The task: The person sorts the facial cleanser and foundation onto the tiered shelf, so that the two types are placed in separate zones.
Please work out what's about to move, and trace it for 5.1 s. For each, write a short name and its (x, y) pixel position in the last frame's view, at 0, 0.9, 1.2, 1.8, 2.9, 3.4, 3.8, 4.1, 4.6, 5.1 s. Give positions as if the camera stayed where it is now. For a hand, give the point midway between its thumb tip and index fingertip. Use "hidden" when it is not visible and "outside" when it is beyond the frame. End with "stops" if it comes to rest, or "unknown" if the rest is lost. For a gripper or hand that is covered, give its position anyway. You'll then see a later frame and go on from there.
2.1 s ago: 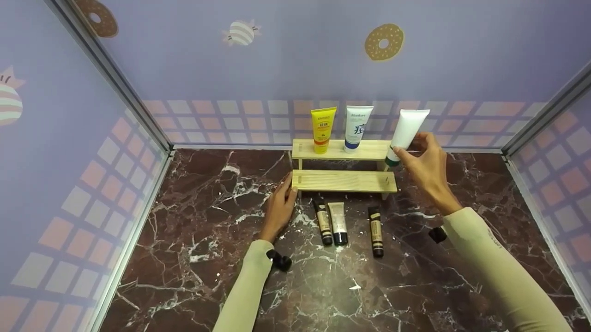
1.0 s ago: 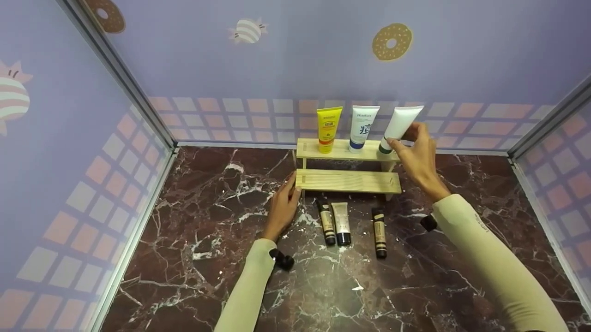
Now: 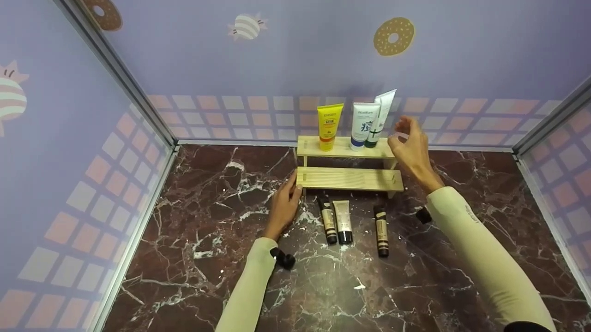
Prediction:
white cleanser tube with green cap: (380, 118) (382, 118) (389, 122) stops
right hand: (392, 126) (372, 125) (381, 127) (391, 144) (388, 203) (383, 211) (380, 215) (379, 217) stops

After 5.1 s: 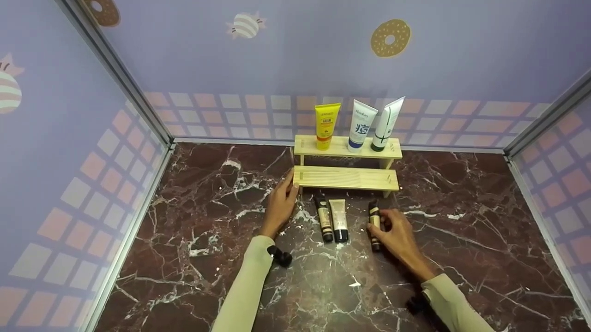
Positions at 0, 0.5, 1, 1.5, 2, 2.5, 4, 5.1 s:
black and beige foundation tube: (374, 227) (375, 227) (379, 222) (380, 210) (379, 199) (377, 192) (343, 164) (320, 160)
right hand: (369, 216) (370, 217) (375, 214) (375, 205) (374, 197) (371, 190) (338, 163) (315, 158)

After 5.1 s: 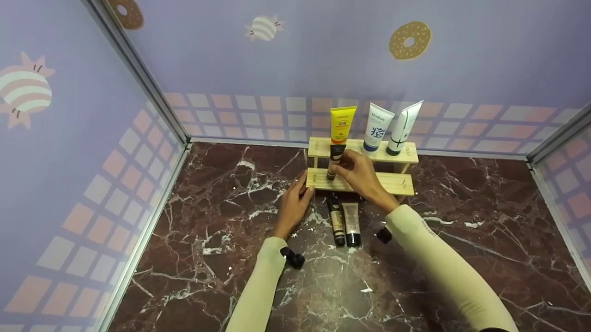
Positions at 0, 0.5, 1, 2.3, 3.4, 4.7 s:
right hand: (329, 161) (327, 163) (333, 165) (353, 201) (352, 207) (355, 211)

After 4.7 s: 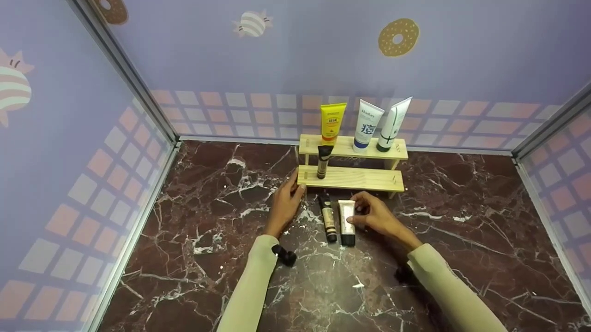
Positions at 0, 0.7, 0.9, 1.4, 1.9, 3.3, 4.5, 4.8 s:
beige foundation tube with black cap: (347, 222) (351, 219) (353, 216) (358, 209) (365, 190) (355, 162) stops
right hand: (346, 207) (350, 203) (352, 201) (358, 192) (365, 176) (354, 154) (355, 157) (357, 159)

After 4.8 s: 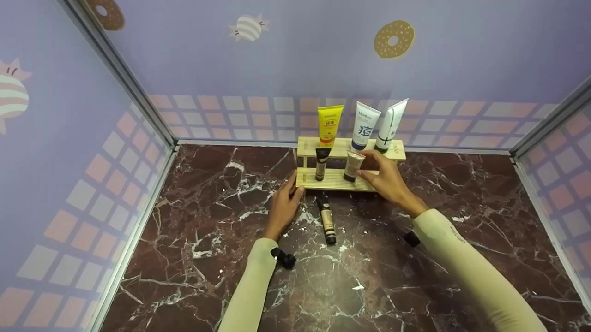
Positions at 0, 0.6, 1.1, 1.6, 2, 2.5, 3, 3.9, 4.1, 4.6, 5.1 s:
black and beige foundation tube: (327, 219) (327, 219) (327, 219) (327, 219) (327, 219) (326, 219) (320, 221) (328, 213) (336, 209) (357, 203) (372, 195)
right hand: (355, 161) (360, 183) (354, 196) (344, 205) (334, 212) (325, 212) (315, 215) (326, 213) (335, 209) (355, 204) (367, 196)

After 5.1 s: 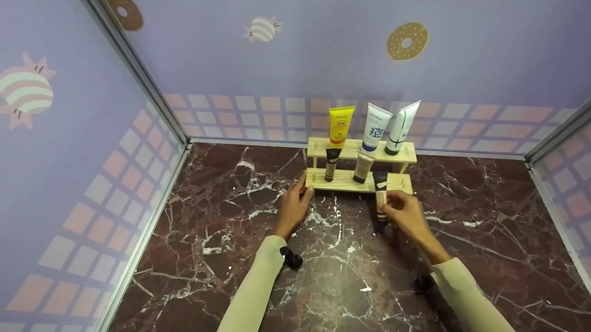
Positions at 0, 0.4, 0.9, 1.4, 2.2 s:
black and beige foundation tube: (381, 196) (390, 190) (398, 179) (399, 170) (396, 165)
right hand: (377, 198) (386, 190) (390, 180) (394, 172) (391, 166)

